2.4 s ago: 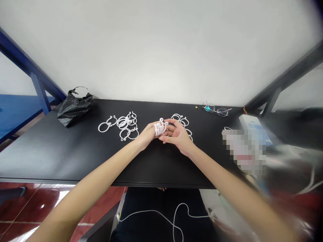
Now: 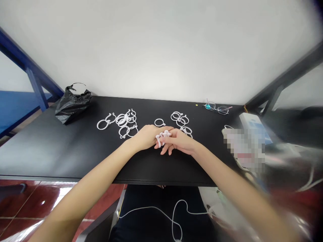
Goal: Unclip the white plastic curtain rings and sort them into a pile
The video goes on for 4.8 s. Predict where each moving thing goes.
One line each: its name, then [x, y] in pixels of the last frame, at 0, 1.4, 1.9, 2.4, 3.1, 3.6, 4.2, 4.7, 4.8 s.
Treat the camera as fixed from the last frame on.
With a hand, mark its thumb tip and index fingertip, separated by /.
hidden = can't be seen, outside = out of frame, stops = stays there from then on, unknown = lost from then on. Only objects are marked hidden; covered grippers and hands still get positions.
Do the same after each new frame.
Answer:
bunch of white curtain rings: [163, 137] [149, 121] [112, 124] [107, 122] stops
bunch of white curtain rings: [186, 131] [186, 131] [186, 131] [186, 131] [184, 132] [183, 130] [182, 130] [177, 121] [176, 118]
white curtain ring: hidden [167, 131] [167, 131] [167, 131] [167, 131] [167, 131] [162, 126] stops
left hand: [163, 138]/[173, 134] [153, 119]/[150, 126] [114, 129]/[104, 128] [116, 113]/[108, 108] [159, 128]/[159, 128] [164, 130]/[163, 124] [163, 125]/[163, 118] [162, 112]/[165, 115] [162, 111]/[167, 115]
right hand: [159, 139]/[155, 143] [172, 121]/[169, 122] [176, 119]/[174, 119] [182, 114]/[179, 115] [188, 136]/[186, 135] [184, 134]/[183, 132] [181, 138]/[181, 133] [175, 123]/[182, 122] [174, 121]/[179, 120]

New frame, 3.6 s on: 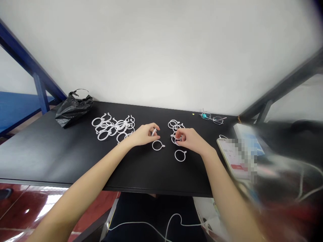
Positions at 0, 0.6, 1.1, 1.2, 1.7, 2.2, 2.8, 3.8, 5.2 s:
bunch of white curtain rings: [177, 138] [176, 139] [170, 131] [169, 128] [162, 131] [166, 132] [169, 138] [168, 136] [156, 137]
white curtain ring: [157, 145] [157, 134] [155, 131] [156, 131] hidden hidden hidden hidden hidden
left hand: [160, 138]/[159, 132] [159, 133]/[159, 125] [158, 121]/[161, 123] [158, 120]/[163, 124] [155, 117]/[166, 120] [173, 150]/[177, 147] [177, 161]/[180, 157] [156, 121]/[162, 145] [162, 133]/[161, 132]
right hand: [179, 142]/[178, 140] [175, 146]/[176, 142] [170, 132]/[176, 131] [169, 130]/[174, 129] [171, 128]/[170, 129] [164, 133]/[163, 129] [163, 136]/[160, 132] [167, 135]/[166, 138] [152, 147]/[153, 145]

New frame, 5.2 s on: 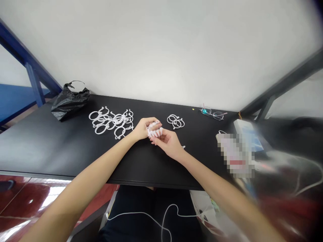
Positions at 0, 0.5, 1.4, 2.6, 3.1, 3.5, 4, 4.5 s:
bunch of white curtain rings: [154, 131] [154, 126] [120, 120] hidden hidden hidden hidden hidden
bunch of white curtain rings: [176, 121] [176, 121] [176, 121] [181, 129] [177, 141] [173, 128] [167, 128] [163, 124]
white curtain ring: [179, 151] [179, 151] [179, 151] [179, 151] [175, 144] hidden hidden hidden
left hand: [161, 127]/[160, 127] [156, 125]/[155, 124] [122, 120]/[119, 112] [172, 121]/[171, 121] [165, 120]/[169, 115] [164, 120]/[158, 113] [163, 122]/[164, 114] [162, 121]/[165, 113]
right hand: [150, 141]/[152, 139] [156, 132]/[155, 126] [184, 115]/[184, 114] [180, 130]/[179, 126] [176, 141]/[176, 142] [172, 125]/[174, 124] [168, 125]/[171, 124] [168, 123]/[169, 123]

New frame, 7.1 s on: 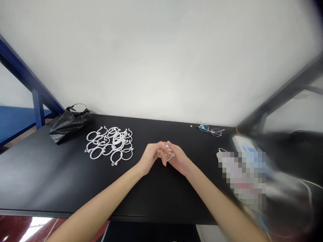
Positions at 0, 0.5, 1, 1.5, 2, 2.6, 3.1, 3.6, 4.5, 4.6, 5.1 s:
bunch of white curtain rings: [168, 151] [163, 149] [162, 150] [160, 150] [157, 154] [160, 150] [160, 155] [158, 151] [144, 145] [143, 146] [141, 148]
left hand: [163, 142]/[169, 156] [154, 136]/[157, 143] [158, 150]/[166, 141] [162, 150]/[165, 149] [162, 155]/[166, 154] [156, 148]/[164, 144] [160, 154]/[164, 152] [162, 150]/[165, 152] [141, 145]/[143, 141] [140, 148]/[142, 141] [103, 130]/[101, 125]
right hand: [166, 142]/[160, 146] [163, 150]/[163, 147] [157, 157]/[162, 143] [160, 151]/[158, 151] [155, 161]/[153, 159] [158, 152]/[156, 160] [159, 149]/[155, 163] [160, 154]/[157, 167] [168, 141]/[166, 143] [166, 143]/[165, 143] [136, 171]/[142, 139]

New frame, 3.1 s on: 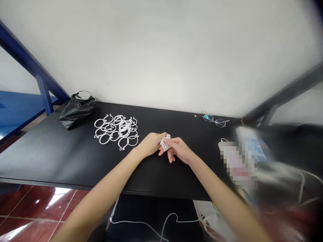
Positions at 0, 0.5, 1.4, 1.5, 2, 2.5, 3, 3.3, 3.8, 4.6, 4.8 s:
bunch of white curtain rings: [165, 143] [163, 139] [149, 133] [148, 134] [146, 136] hidden hidden hidden hidden hidden hidden
pile of white curtain rings: [117, 130] [117, 130] [117, 130] [117, 130] [121, 131] [134, 134] [154, 137] [158, 137] [162, 133] [159, 133] [159, 133]
left hand: [165, 142]/[169, 140] [166, 139]/[169, 140] [146, 133]/[148, 130] [145, 136]/[148, 129] [110, 118]/[107, 113] [125, 115]/[127, 110] [151, 115]/[153, 113] [155, 120]/[159, 119] [151, 121]/[154, 123] [164, 132]/[166, 125] [165, 135]/[168, 125]
right hand: [164, 138]/[161, 149] [165, 142]/[162, 153] [172, 130]/[171, 132] [170, 132]/[170, 132] [142, 156]/[147, 128] [138, 150]/[141, 125] [159, 133]/[162, 124] [131, 171]/[134, 159] [147, 146]/[147, 149] [165, 125]/[165, 126] [163, 127]/[166, 127]

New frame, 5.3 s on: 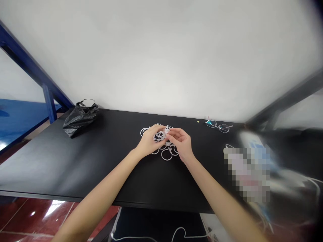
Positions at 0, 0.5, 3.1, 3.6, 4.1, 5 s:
white curtain ring: [162, 134] [163, 137] [130, 128] stops
left hand: [167, 139]/[169, 129] [169, 141]/[169, 132] [135, 125]/[131, 122] [141, 123]/[141, 120] [155, 139]/[159, 138] [164, 137]/[167, 138]

